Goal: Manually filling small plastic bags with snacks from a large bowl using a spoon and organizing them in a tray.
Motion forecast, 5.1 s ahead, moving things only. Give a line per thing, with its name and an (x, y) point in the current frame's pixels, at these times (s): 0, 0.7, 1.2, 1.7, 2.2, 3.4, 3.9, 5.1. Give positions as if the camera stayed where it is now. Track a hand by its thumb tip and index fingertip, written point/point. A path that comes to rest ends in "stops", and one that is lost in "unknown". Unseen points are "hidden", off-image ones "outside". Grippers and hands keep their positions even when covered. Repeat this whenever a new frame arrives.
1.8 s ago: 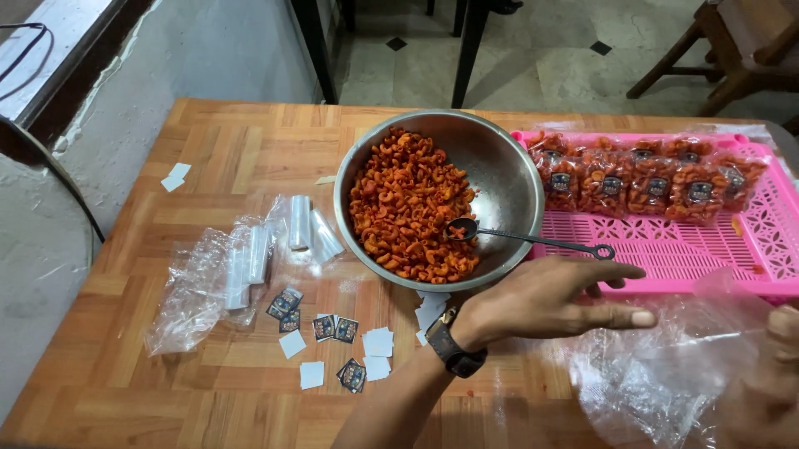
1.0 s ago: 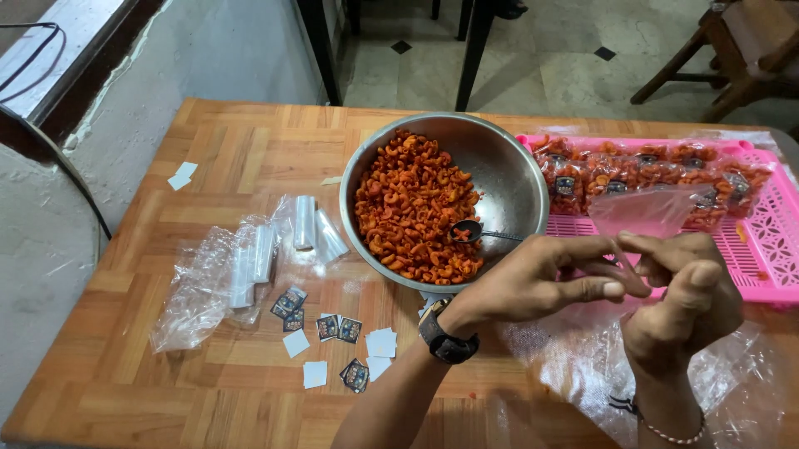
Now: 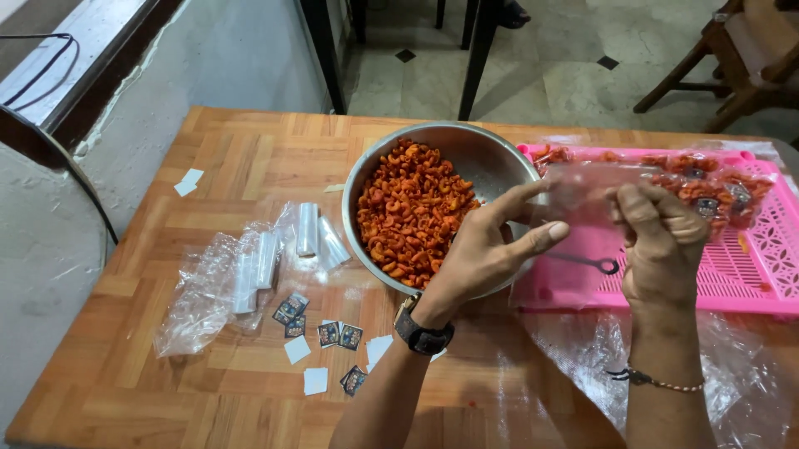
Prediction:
small clear plastic bag: (584, 222) (519, 233) (536, 248) (543, 249) (540, 248) (535, 266) (542, 241) (521, 252)
left hand: (562, 235)/(558, 182) (511, 193)/(500, 201) (536, 210)/(530, 214) (539, 217)/(545, 210) (561, 241)/(556, 194) (523, 262)/(518, 253) (515, 224)/(517, 219) (540, 230)/(534, 224)
right hand: (626, 194)/(615, 203) (542, 256)/(543, 263) (677, 253)/(658, 237) (547, 228)/(563, 165) (589, 201)/(583, 204) (541, 262)/(545, 226) (569, 222)/(568, 218) (578, 223)/(596, 175)

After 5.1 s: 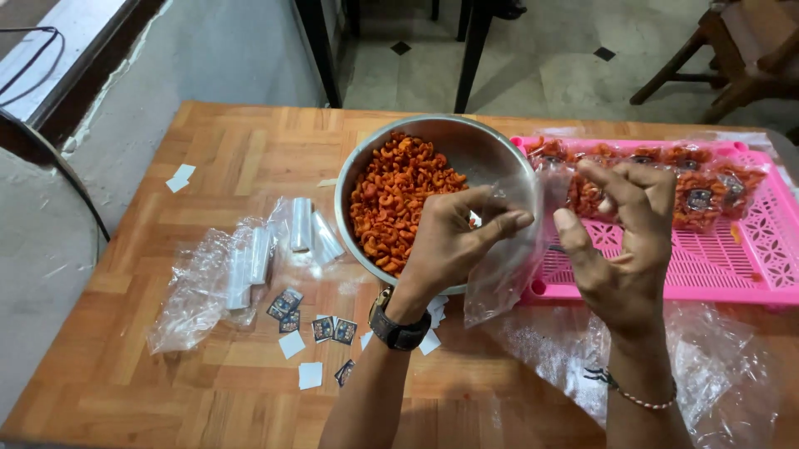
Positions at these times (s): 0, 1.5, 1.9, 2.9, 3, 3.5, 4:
small clear plastic bag: (512, 247) (510, 263) (506, 264) (505, 265) (505, 266) (508, 264) (555, 245)
left hand: (531, 224)/(525, 219) (540, 239)/(499, 233) (535, 238)/(505, 231) (537, 242)/(509, 232) (537, 242)/(506, 233) (538, 244)/(505, 234) (535, 251)/(513, 247)
right hand: (568, 217)/(586, 168) (551, 225)/(559, 197) (544, 226)/(552, 204) (542, 227)/(550, 213) (545, 228)/(552, 211) (546, 244)/(541, 237) (577, 240)/(582, 229)

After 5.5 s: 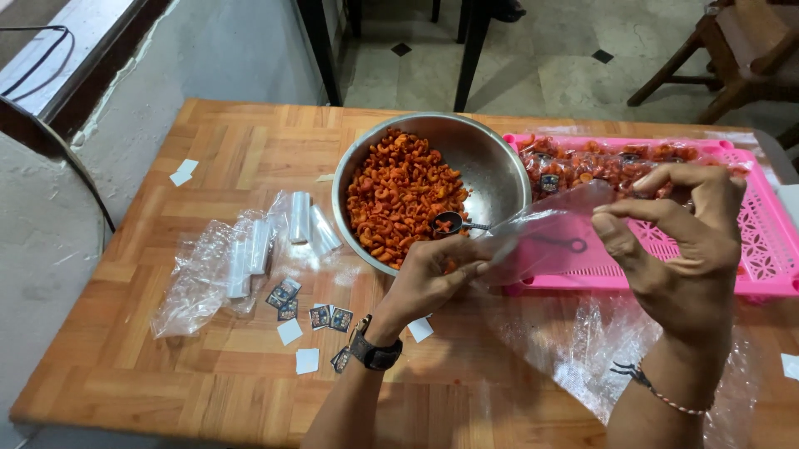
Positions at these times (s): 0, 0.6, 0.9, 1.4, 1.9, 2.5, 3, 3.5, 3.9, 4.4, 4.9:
small clear plastic bag: (544, 237) (534, 243) (529, 250) (553, 249) (547, 235) (549, 242) (551, 243) (550, 248) (603, 294) (548, 295) (526, 300)
left hand: (488, 270)/(490, 260) (486, 270)/(484, 268) (491, 282)/(494, 272) (496, 290)/(480, 289) (483, 275)/(470, 280) (481, 279)/(458, 288) (484, 283)/(471, 286) (484, 281)/(476, 286) (527, 354)/(534, 248) (538, 365)/(594, 305) (527, 337)/(565, 265)
right hand: (599, 217)/(609, 210) (580, 237)/(579, 221) (575, 250)/(564, 232) (632, 240)/(646, 204) (629, 230)/(637, 218) (605, 240)/(628, 220) (611, 242)/(624, 210) (596, 233)/(602, 227) (656, 280)/(660, 267) (564, 297)/(559, 281) (553, 309)/(541, 292)

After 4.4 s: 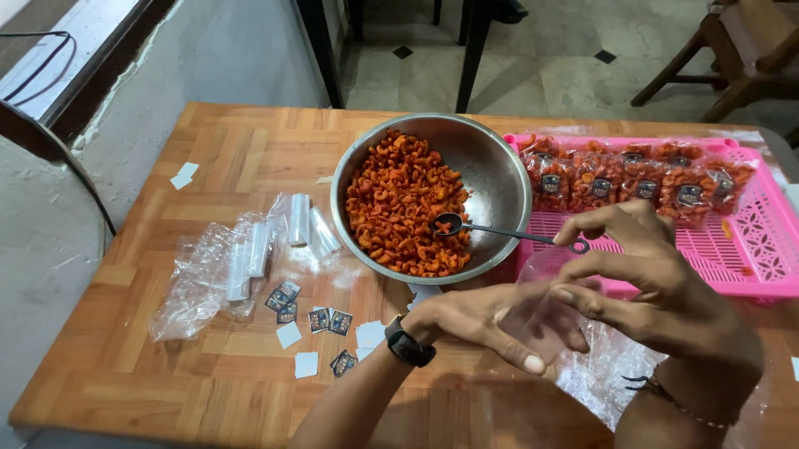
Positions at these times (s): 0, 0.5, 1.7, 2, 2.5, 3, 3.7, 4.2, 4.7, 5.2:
small clear plastic bag: (549, 299) (527, 305) (494, 249) (508, 255) (502, 264) (503, 259) (504, 262) (503, 262) (504, 258) (500, 256)
black measuring spoon: (512, 233) (512, 233) (478, 218) (495, 173) (479, 179) (468, 206) (463, 204) (463, 203) (459, 201) (462, 192)
left hand: (539, 371)/(597, 309) (528, 342)/(567, 268) (499, 294)/(536, 225) (504, 304)/(543, 242) (498, 315)/(535, 254) (500, 310)/(536, 252) (500, 312)/(535, 256) (499, 312)/(538, 256) (500, 312)/(539, 257) (494, 305)/(533, 253)
right hand: (565, 301)/(561, 285) (555, 313)/(542, 296) (498, 232)/(515, 226) (503, 190)/(511, 185) (483, 187)/(495, 193) (467, 208)/(480, 217) (468, 199)/(477, 216) (472, 201)/(479, 217) (467, 204)/(473, 219) (468, 187)/(469, 205)

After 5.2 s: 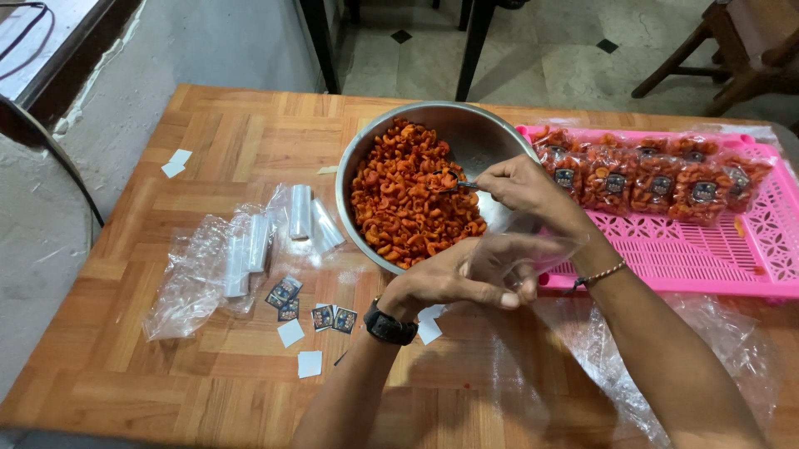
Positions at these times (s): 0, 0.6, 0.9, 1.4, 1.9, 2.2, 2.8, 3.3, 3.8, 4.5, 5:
small clear plastic bag: (518, 256) (448, 184) (441, 186) (440, 179) (453, 195) (459, 189) (455, 203) (455, 212) (478, 189) (463, 156) (396, 126)
black measuring spoon: (473, 186) (511, 143) (535, 120) (536, 122) (539, 145) (520, 157) (521, 157) (500, 175) (523, 147) (586, 99) (470, 137)
left hand: (511, 306)/(553, 254) (462, 230)/(495, 174) (447, 218)/(474, 173) (457, 207)/(470, 168) (477, 220)/(491, 181) (486, 224)/(487, 200) (481, 232)/(494, 189) (482, 237)/(500, 184) (485, 254)/(510, 188) (465, 219)/(480, 165) (422, 182)/(423, 131)
right hand: (479, 181)/(480, 199) (533, 148)/(521, 161) (552, 117)/(544, 129) (555, 123)/(545, 130) (561, 143)/(544, 150) (545, 166)/(523, 169) (537, 162)/(539, 152) (509, 193)/(490, 182) (523, 168)/(513, 141) (611, 106)/(576, 134) (485, 152)/(477, 140)

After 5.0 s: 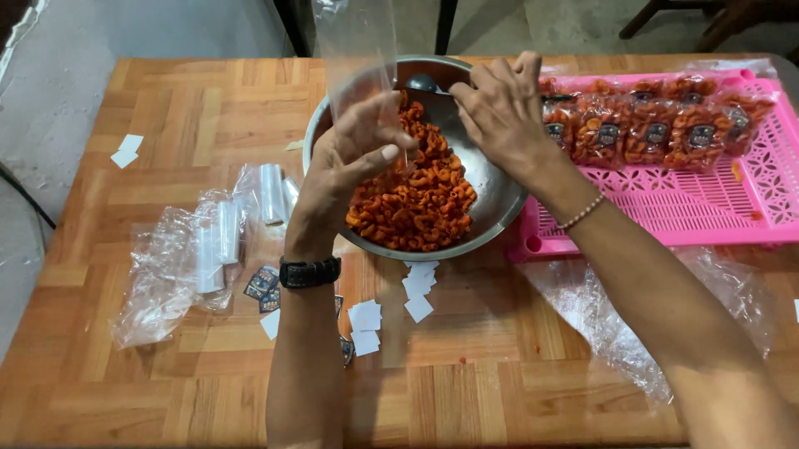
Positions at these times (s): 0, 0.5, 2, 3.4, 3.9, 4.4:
small clear plastic bag: (362, 87) (374, 93) (401, 91) (422, 102) (444, 122) (450, 125)
black measuring spoon: (449, 94) (440, 114) (465, 180) (515, 104) (582, 34) (533, 50)
left hand: (396, 151)/(395, 91) (404, 153)/(405, 104) (420, 160)/(425, 107) (429, 167)/(440, 121) (437, 177)/(446, 138) (442, 178)/(455, 139)
right hand: (467, 110)/(458, 96) (446, 125)/(451, 119) (469, 175)/(472, 188) (528, 99)/(536, 126) (604, 20)/(597, 33) (553, 39)/(546, 48)

